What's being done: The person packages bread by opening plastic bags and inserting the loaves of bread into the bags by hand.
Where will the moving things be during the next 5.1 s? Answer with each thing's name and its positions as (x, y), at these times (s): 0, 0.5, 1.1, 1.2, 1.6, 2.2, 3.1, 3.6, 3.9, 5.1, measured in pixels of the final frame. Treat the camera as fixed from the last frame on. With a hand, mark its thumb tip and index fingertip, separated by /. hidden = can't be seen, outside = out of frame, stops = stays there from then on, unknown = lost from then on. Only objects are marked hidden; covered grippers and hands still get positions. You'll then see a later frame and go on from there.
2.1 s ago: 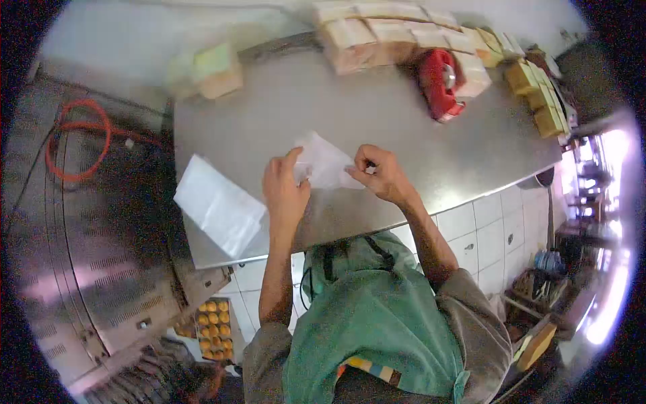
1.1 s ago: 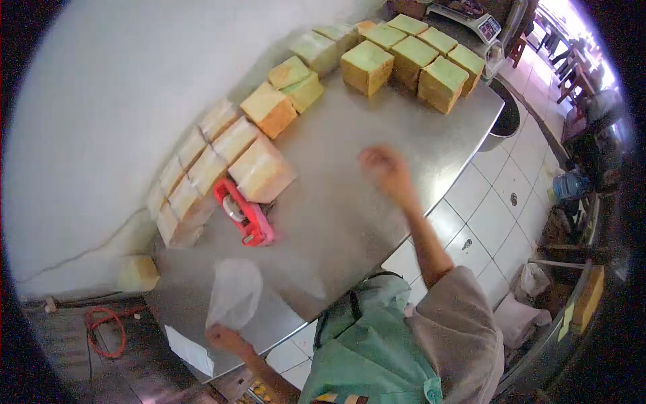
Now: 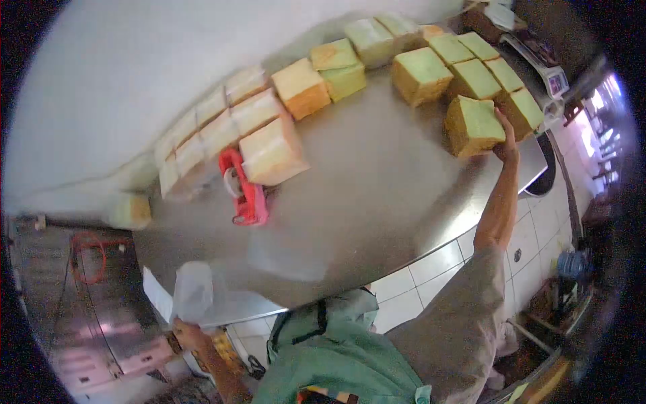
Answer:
clear plastic bag: (193, 291) (173, 298) (145, 291) (145, 286) (142, 280) (148, 276) (141, 279) (123, 273) (130, 272) (173, 231)
green sliced bread loaf: (474, 126) (310, 227) (181, 271) (176, 274) (173, 273) (181, 267) (197, 270) stops
left hand: (173, 321)/(178, 321) (159, 325)/(162, 323) (135, 313)/(138, 311) (136, 308)/(137, 306) (128, 299)/(131, 294) (133, 294)/(135, 289) (129, 285)/(131, 282) (141, 293)/(134, 288) (158, 294)/(151, 289) (170, 248)/(177, 243)
right hand: (501, 116)/(494, 108) (326, 215)/(324, 211) (178, 271)/(185, 250) (185, 286)/(174, 267) (179, 283)/(173, 273) (171, 253)/(178, 245) (161, 268)/(164, 265) (123, 282)/(118, 265) (138, 279)/(131, 275) (192, 240)/(190, 239)

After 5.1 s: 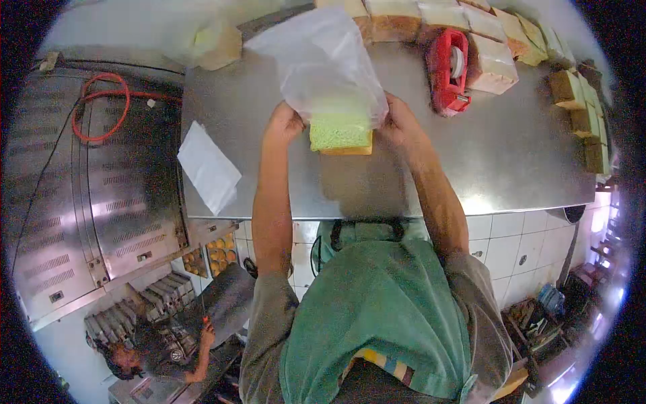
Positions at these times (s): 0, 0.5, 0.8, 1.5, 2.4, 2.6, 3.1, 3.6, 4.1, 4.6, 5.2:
clear plastic bag: (325, 71) (322, 88) (318, 88) (319, 100) (318, 118) (316, 115) (323, 117) (336, 121) (339, 123) (334, 125) (345, 122)
left hand: (296, 93)/(306, 92) (300, 127)/(309, 124) (293, 142)/(300, 135) (324, 161)/(309, 132) (309, 145)/(307, 133) (297, 125)/(301, 117) (315, 129)/(308, 118) (319, 134)/(309, 116) (322, 144)/(311, 131) (324, 143)/(319, 127) (323, 149)/(314, 139)
right hand: (372, 91)/(358, 90) (377, 122)/(365, 122) (387, 132)/(372, 121) (375, 160)/(379, 125) (381, 137)/(375, 128) (374, 119)/(368, 121) (379, 131)/(381, 129) (379, 146)/(381, 128) (378, 149)/(381, 132) (382, 164)/(382, 156) (314, 143)/(328, 102)

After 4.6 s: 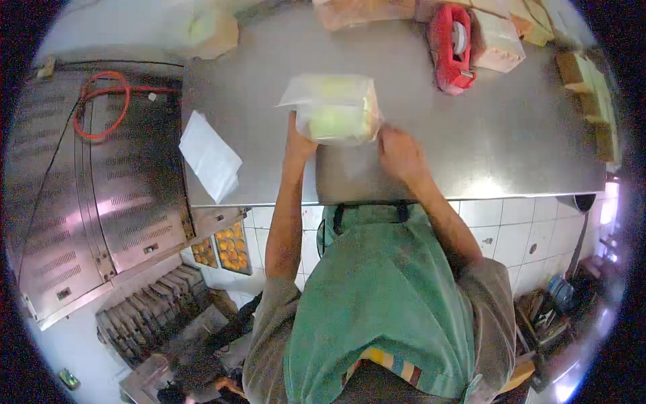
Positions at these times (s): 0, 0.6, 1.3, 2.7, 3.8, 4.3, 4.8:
clear plastic bag: (333, 106) (343, 102) (385, 105) (340, 113) (350, 106) (349, 112) (355, 113)
green sliced bread loaf: (338, 116) (343, 110) (383, 102) (336, 109) (350, 110) (349, 112) (355, 117)
left hand: (323, 125)/(318, 109) (323, 131)/(314, 122) (346, 103)/(314, 81) (292, 88)/(295, 82) (300, 123)/(280, 88) (311, 137)/(302, 133) (306, 89)/(298, 79)
right hand: (384, 145)/(383, 137) (310, 124)/(322, 81) (430, 106)/(403, 89) (374, 73)/(362, 60) (394, 85)/(390, 65) (394, 109)/(400, 101) (367, 60)/(374, 51)

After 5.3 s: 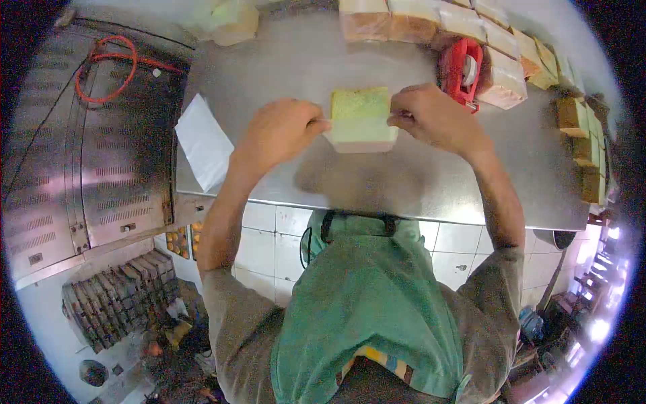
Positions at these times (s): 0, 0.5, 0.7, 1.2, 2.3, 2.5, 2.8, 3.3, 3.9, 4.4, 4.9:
clear plastic bag: (361, 117) (370, 128) (372, 128) (371, 120) (347, 110) (314, 88) (336, 86) (267, 3) stops
green sliced bread loaf: (361, 117) (366, 136) (368, 139) (365, 129) (347, 114) (315, 91) (328, 90) (265, 12) (271, 8) stops
left hand: (324, 125)/(314, 123) (278, 106)/(277, 90) (325, 137)/(334, 125) (353, 112)/(348, 87) (290, 91)/(285, 63) (266, 78)/(253, 65) (244, 70)/(233, 65) (230, 32)/(223, 38) (244, 39)/(241, 41) (333, 127)/(334, 119) (448, 159)/(444, 153)
right hand: (396, 123)/(400, 114) (429, 103)/(421, 99) (408, 136)/(402, 123) (414, 102)/(413, 92) (397, 89)/(396, 67) (396, 68)/(404, 52) (320, 128)/(330, 117) (273, 30)/(280, 25) (279, 96)/(279, 89) (465, 167)/(461, 176) (578, 143)/(571, 143)

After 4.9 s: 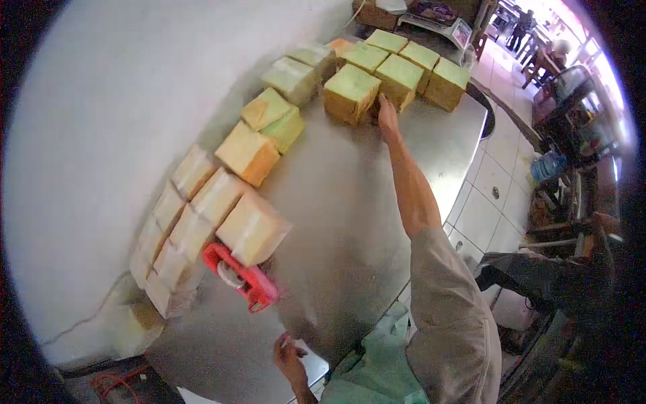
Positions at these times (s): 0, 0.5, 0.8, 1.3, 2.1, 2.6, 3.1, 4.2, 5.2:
green sliced bread loaf: (351, 94) (345, 102) (347, 102) (341, 273) (213, 383) stops
green sliced bread loaf: (446, 84) (446, 84) (446, 84) (446, 84) (446, 84) (446, 84) (435, 81) (325, 328) (231, 351)
left hand: (290, 342)/(287, 336) (321, 152)/(305, 146) (335, 115)/(335, 123) (336, 310)/(330, 294) outside/(237, 401) (286, 394)/(282, 393) (352, 354)/(341, 359) (375, 361)/(370, 362) outside
right hand: (382, 94)/(382, 98) (374, 84)/(363, 94) (374, 88)/(357, 94) (367, 265)/(354, 250) (264, 387)/(261, 379) (424, 166)/(419, 168) (446, 68)/(444, 66) (326, 315)/(314, 305) (257, 361)/(255, 352)

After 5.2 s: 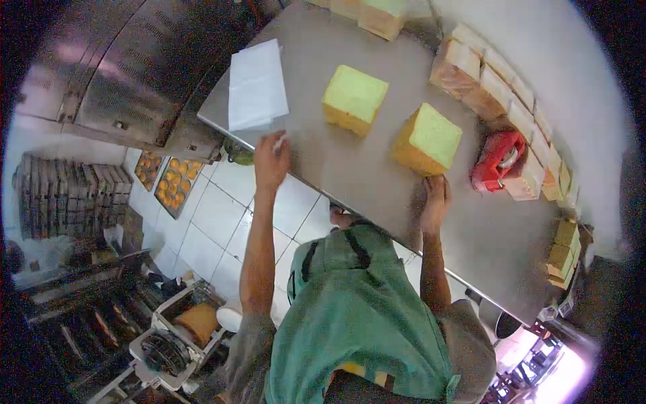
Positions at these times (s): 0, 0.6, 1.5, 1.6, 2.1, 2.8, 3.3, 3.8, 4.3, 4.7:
clear plastic bag: (256, 85) (256, 85) (256, 85) (256, 85) (256, 85) (255, 79) (253, 84) (250, 81) (267, 79) (284, 59)
left hand: (287, 143)/(284, 133) (324, 108)/(329, 97) (334, 84)/(332, 77) (336, 86)/(335, 79) (313, 85)/(314, 83) (229, 109)/(228, 107) (235, 116)/(235, 109) (234, 99)/(235, 98) (228, 84)/(223, 82) (249, 40)/(248, 29)
right hand: (442, 179)/(440, 173) (368, 129)/(370, 117) (382, 100)/(389, 98) (380, 100)/(388, 98) (351, 104)/(362, 97) (253, 117)/(257, 115) (252, 110)/(258, 110) (246, 99)/(254, 99) (280, 54)/(281, 52) (331, 45)/(326, 32)

